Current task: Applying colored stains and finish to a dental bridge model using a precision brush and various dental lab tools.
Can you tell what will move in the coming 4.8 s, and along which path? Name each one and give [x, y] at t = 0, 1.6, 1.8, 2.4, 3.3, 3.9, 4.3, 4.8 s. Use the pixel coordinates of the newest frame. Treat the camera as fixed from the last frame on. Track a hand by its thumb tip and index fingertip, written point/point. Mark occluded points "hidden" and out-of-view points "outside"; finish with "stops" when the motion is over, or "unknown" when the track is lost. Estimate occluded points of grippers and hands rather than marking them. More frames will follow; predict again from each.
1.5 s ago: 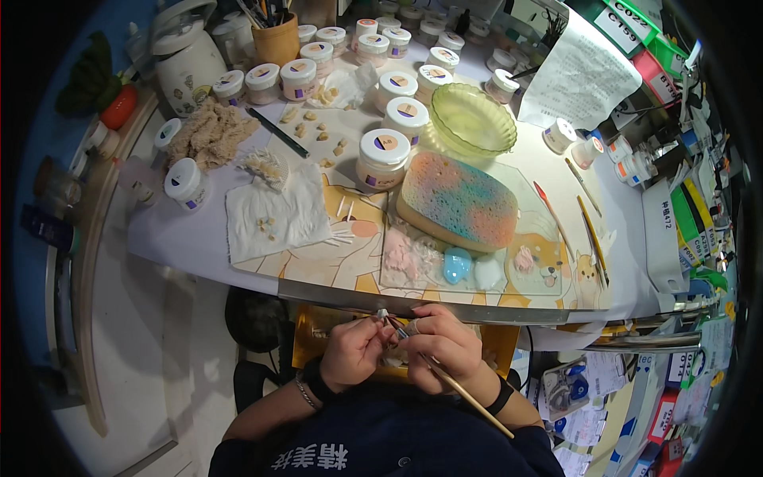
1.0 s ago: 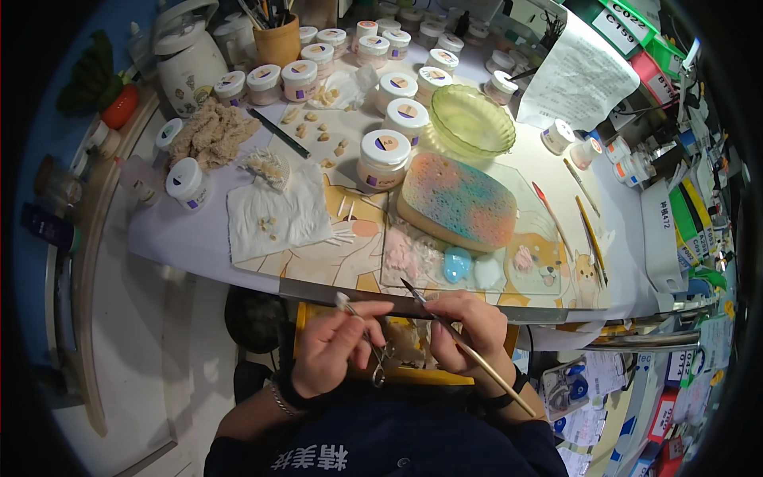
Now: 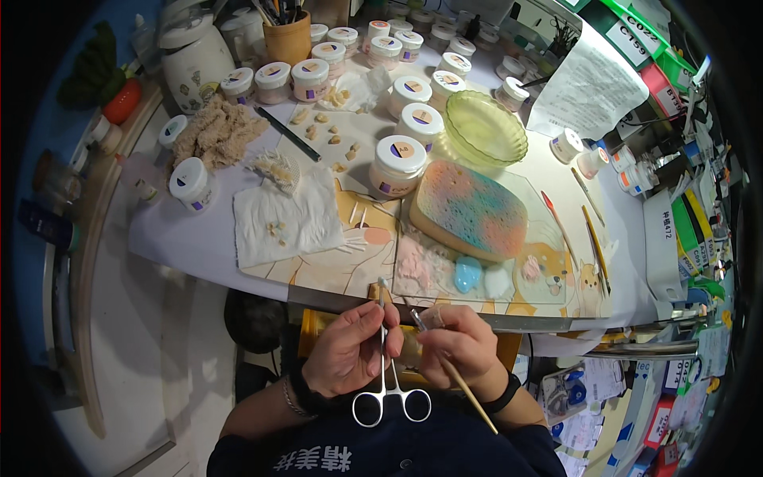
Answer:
wooden-handled precision brush: [447, 364] [443, 363] [443, 363] [445, 363] [532, 363] [521, 364] [507, 363] [515, 359]
steel locking forceps: [386, 358] [394, 357] [394, 358] [394, 357] [391, 361] [423, 367] stops
small white dental crown: [381, 281] [385, 285] [385, 285] [385, 285] [394, 286] [436, 300] stops
left hand: [372, 303]/[394, 318] [373, 301]/[394, 319] [373, 301]/[394, 319] [375, 302]/[392, 319] [382, 308]/[399, 329] [421, 317]/[435, 340] stops
right hand: [422, 346]/[422, 335] [411, 338]/[414, 329] [412, 337]/[413, 329] [414, 337]/[415, 329] [505, 333]/[505, 319] [495, 332]/[496, 321] [480, 336]/[483, 324] [484, 329]/[486, 319]

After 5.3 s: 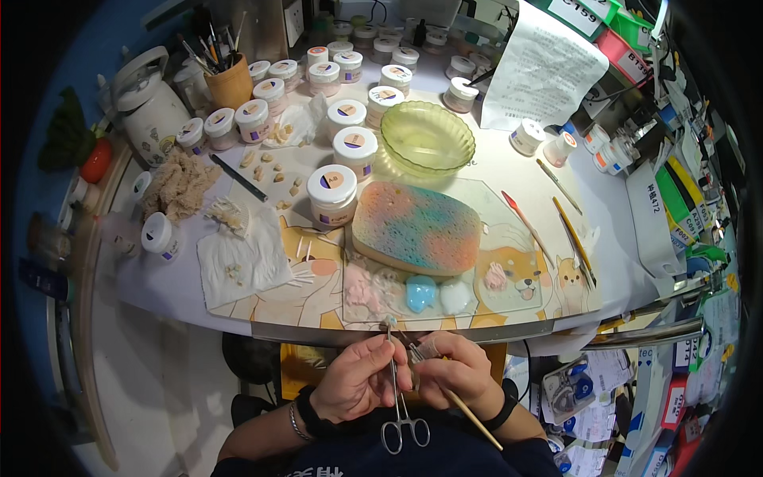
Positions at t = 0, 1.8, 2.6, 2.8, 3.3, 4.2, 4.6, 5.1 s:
wooden-handled precision brush: [449, 394] [448, 388] [526, 176] [548, 250] [485, 369] [482, 368] [478, 375] [486, 370]
steel locking forceps: [395, 385] [395, 386] [392, 377] [374, 370] [388, 362] [396, 362] stops
small white dental crown: [390, 321] [390, 321] [388, 329] [387, 337] [395, 339] [394, 341] stops
left hand: [380, 337]/[398, 357] [377, 339]/[398, 356] [386, 350]/[409, 361] [381, 358]/[399, 360] [396, 361]/[407, 358] stops
right hand: [419, 373]/[419, 365] [417, 367]/[416, 355] [498, 183]/[490, 168] [509, 235]/[509, 225] [457, 350]/[453, 344] [456, 341]/[453, 332] [449, 353]/[441, 339] [453, 345]/[449, 336]

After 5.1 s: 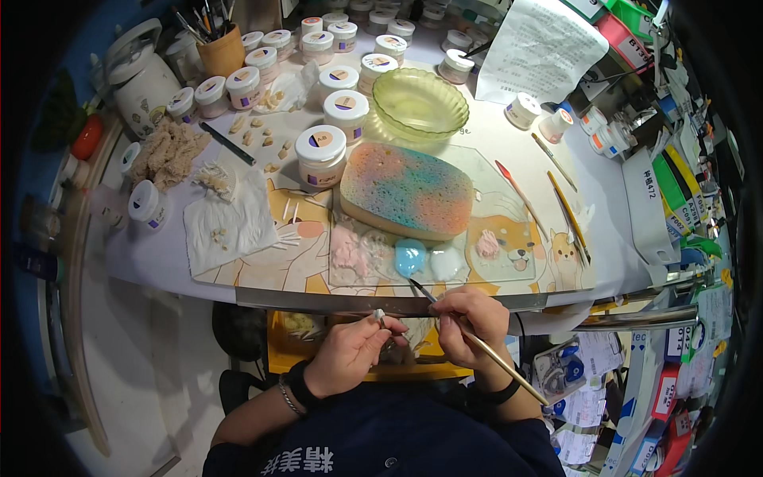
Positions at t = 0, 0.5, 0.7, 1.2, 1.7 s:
wooden-handled precision brush: [478, 342] [468, 355] [446, 379] stops
right hand: [444, 315]/[440, 305] [441, 331]/[435, 311] [414, 361]/[407, 349] [413, 353]/[409, 345] [416, 352]/[412, 343]

